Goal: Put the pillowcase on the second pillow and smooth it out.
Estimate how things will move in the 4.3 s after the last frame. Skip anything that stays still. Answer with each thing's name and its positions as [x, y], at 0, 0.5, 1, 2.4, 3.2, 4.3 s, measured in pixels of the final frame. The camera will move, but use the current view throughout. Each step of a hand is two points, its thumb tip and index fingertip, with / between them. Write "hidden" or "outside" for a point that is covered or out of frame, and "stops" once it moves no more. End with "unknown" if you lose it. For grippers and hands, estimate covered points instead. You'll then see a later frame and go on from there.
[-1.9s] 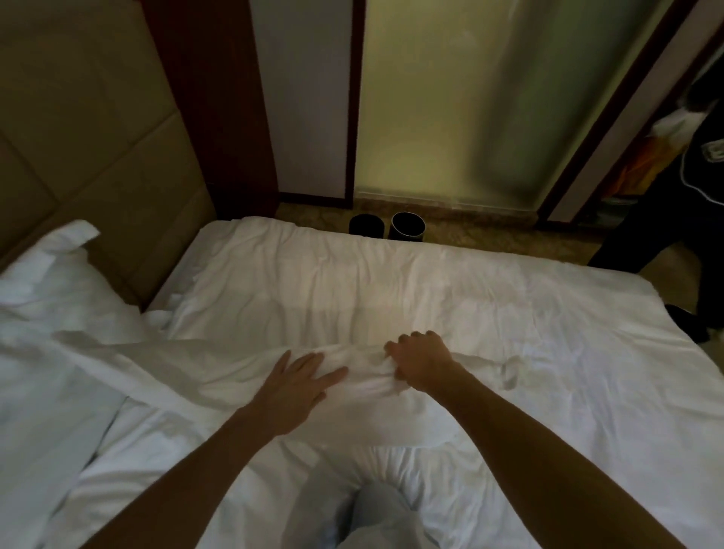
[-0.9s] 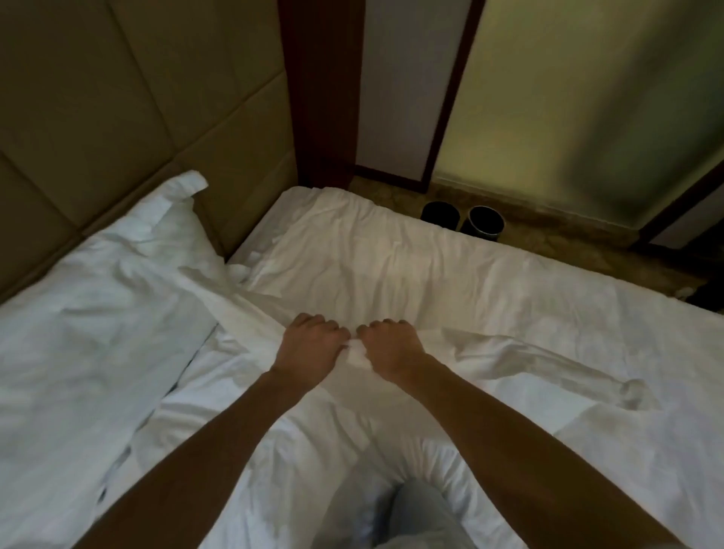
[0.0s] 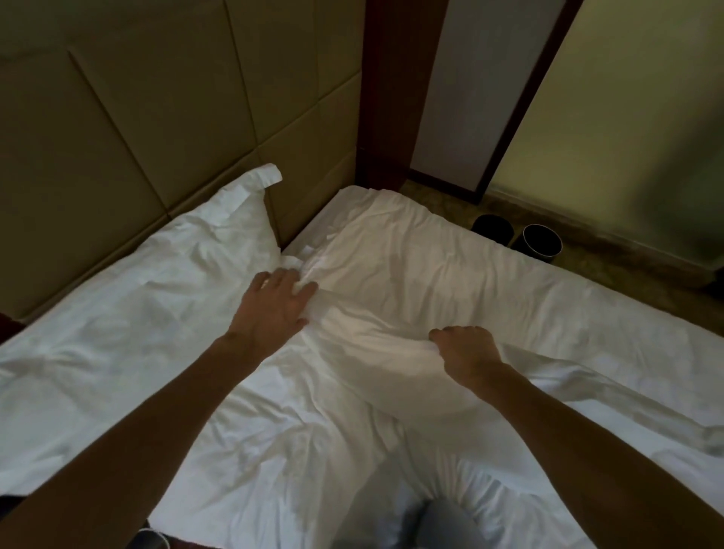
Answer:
white pillow: [452, 393] [437, 405] [439, 408] [436, 408] [415, 422] [386, 249]
left hand: [299, 327]/[303, 290] [328, 354]/[340, 323] [338, 345]/[342, 318] [319, 388]/[321, 347] [266, 372]/[267, 366] [269, 228]/[264, 219]
right hand: [448, 345]/[438, 342] [493, 389]/[502, 360] [566, 424]/[556, 409] [590, 418]/[583, 403] [574, 422]/[568, 413] [483, 191]/[477, 185]

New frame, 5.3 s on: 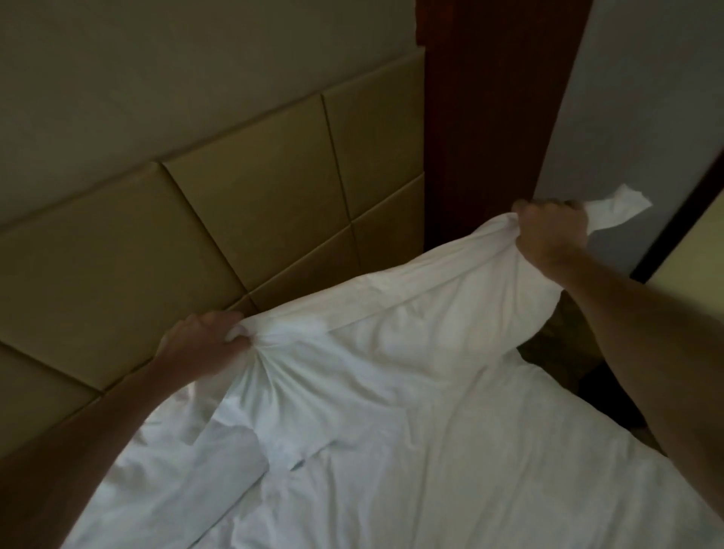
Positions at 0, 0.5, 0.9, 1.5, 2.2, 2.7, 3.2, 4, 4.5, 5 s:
white pillow: [390, 334] [360, 314] [330, 318] [332, 320] [334, 289] [316, 276] [317, 285] [333, 303] [348, 301] [350, 295]
left hand: [249, 338]/[247, 324] [229, 315]/[219, 311] [212, 314]/[207, 309] [247, 320]/[266, 293] [319, 353]/[329, 335] [297, 393]/[296, 392] [293, 401]/[295, 401] [284, 403]/[290, 392] [217, 417]/[207, 407] [164, 363]/[160, 369]
right hand: [536, 235]/[527, 227] [486, 191]/[485, 185] [437, 180]/[432, 179] [441, 305]/[437, 296] [395, 362]/[398, 360] [349, 377]/[345, 381] [356, 388]/[351, 395] [340, 333]/[351, 307] [263, 331]/[271, 331] [201, 331]/[207, 332]

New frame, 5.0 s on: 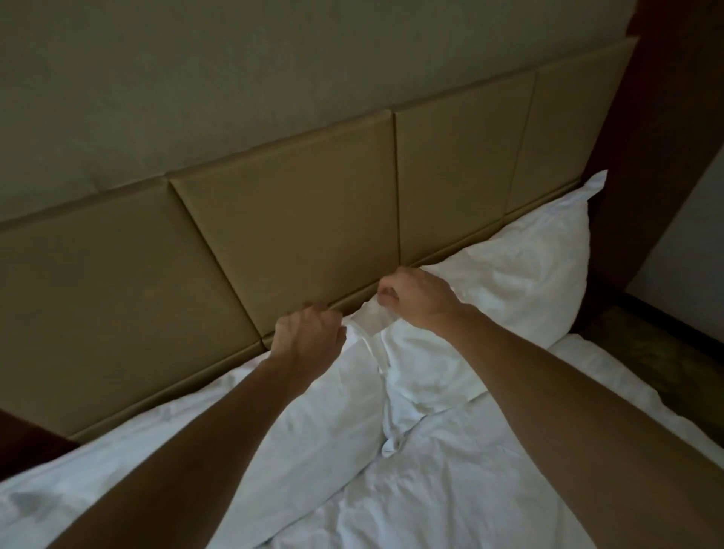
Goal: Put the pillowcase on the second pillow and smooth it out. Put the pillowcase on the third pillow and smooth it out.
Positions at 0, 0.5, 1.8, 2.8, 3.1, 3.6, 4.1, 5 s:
white pillow: [475, 297] [492, 306] [479, 309] [479, 309] [479, 309] hidden hidden hidden
left hand: [345, 319]/[334, 324] [343, 323]/[352, 313] [352, 345]/[354, 316] outside outside unknown
right hand: [380, 294]/[383, 297] [402, 309]/[390, 298] [413, 356]/[412, 327] outside unknown

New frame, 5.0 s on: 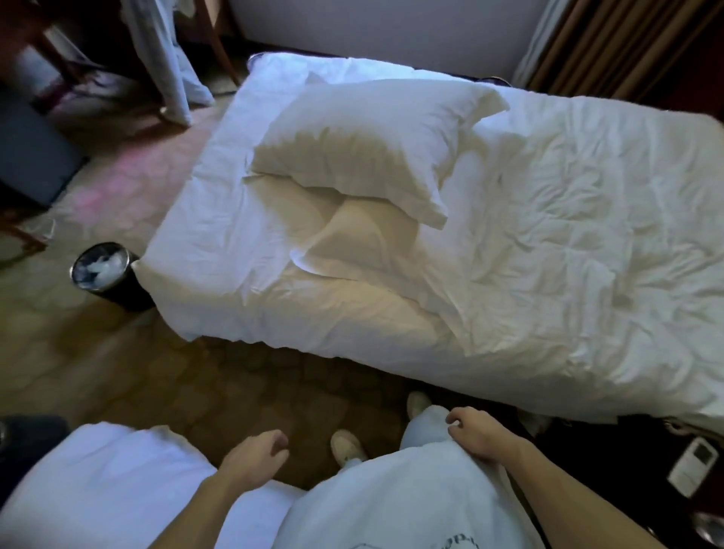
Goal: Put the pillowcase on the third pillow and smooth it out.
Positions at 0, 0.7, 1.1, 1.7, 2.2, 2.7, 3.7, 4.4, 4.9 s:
white pillow: [373, 141] [373, 141] [373, 141] [373, 141] [372, 136] [374, 124] [380, 126] [422, 112] [495, 90]
left hand: [287, 449]/[289, 443] [304, 363]/[306, 361] [356, 241]/[353, 243] [378, 139]/[371, 124] [376, 156]/[376, 127] [361, 161]/[369, 116] [392, 105]/[385, 102] [420, 40]/[415, 53] outside
right hand: [453, 426]/[447, 418] [416, 329]/[410, 333] [457, 235]/[453, 237] [435, 122]/[449, 145] [417, 148]/[442, 149] [424, 107]/[422, 111] [438, 89]/[432, 93] outside/[521, 0] outside

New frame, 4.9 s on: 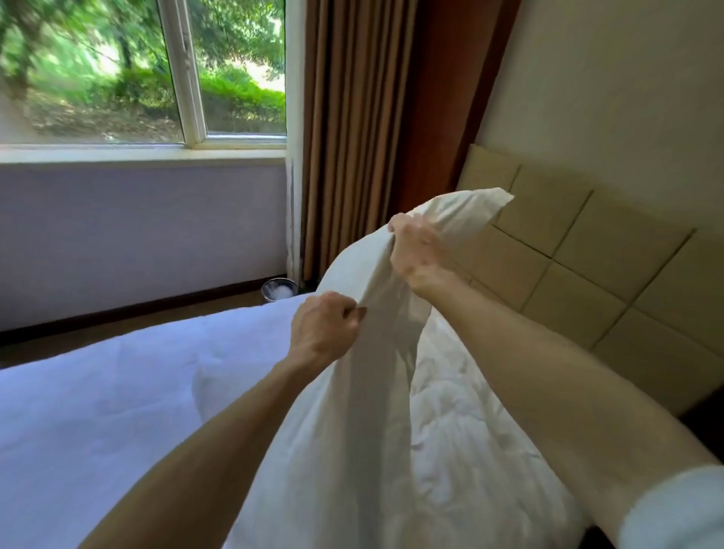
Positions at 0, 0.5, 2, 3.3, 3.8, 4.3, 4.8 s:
white pillow: [345, 396] [346, 409] [360, 445] [361, 447] [353, 458] stops
left hand: [359, 309]/[338, 328] [371, 292]/[371, 308] [320, 405]/[316, 367] [245, 396]/[241, 394] [182, 385]/[194, 347] [186, 344]/[183, 329] [142, 342]/[142, 355]
right hand: [406, 242]/[394, 234] [387, 356]/[391, 353] [393, 397]/[395, 389] [308, 416]/[310, 394] [311, 395]/[319, 384] [311, 406]/[321, 396] [315, 406]/[315, 395]

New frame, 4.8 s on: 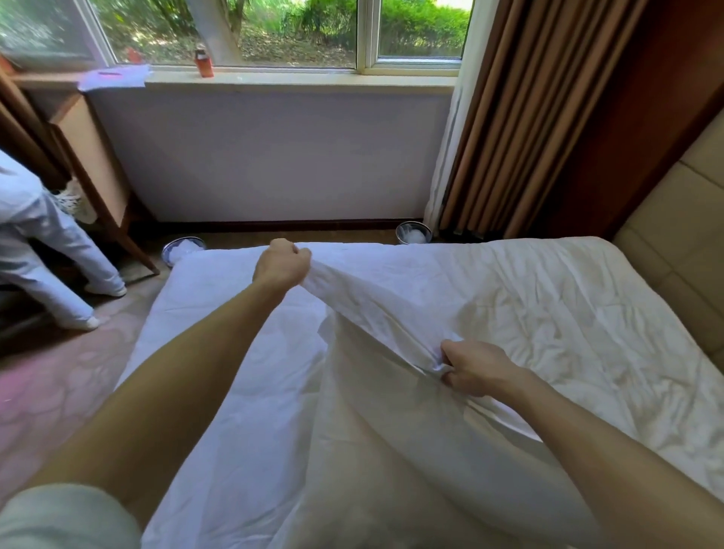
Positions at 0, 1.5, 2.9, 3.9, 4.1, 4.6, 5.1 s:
white pillow: [458, 424] [465, 416] [558, 457] [536, 455] [516, 446] [486, 420] [476, 418]
left hand: [302, 256]/[301, 268] [525, 418]/[514, 404] [576, 423]/[564, 415] [490, 421]/[489, 407] [464, 404]/[471, 396] [432, 380]/[440, 358] [431, 391]/[432, 386]
right hand: [443, 366]/[444, 354] [597, 473]/[616, 469] outside [648, 502]/[630, 479] [620, 508]/[618, 477] [592, 481]/[594, 460] [593, 485]/[602, 482]

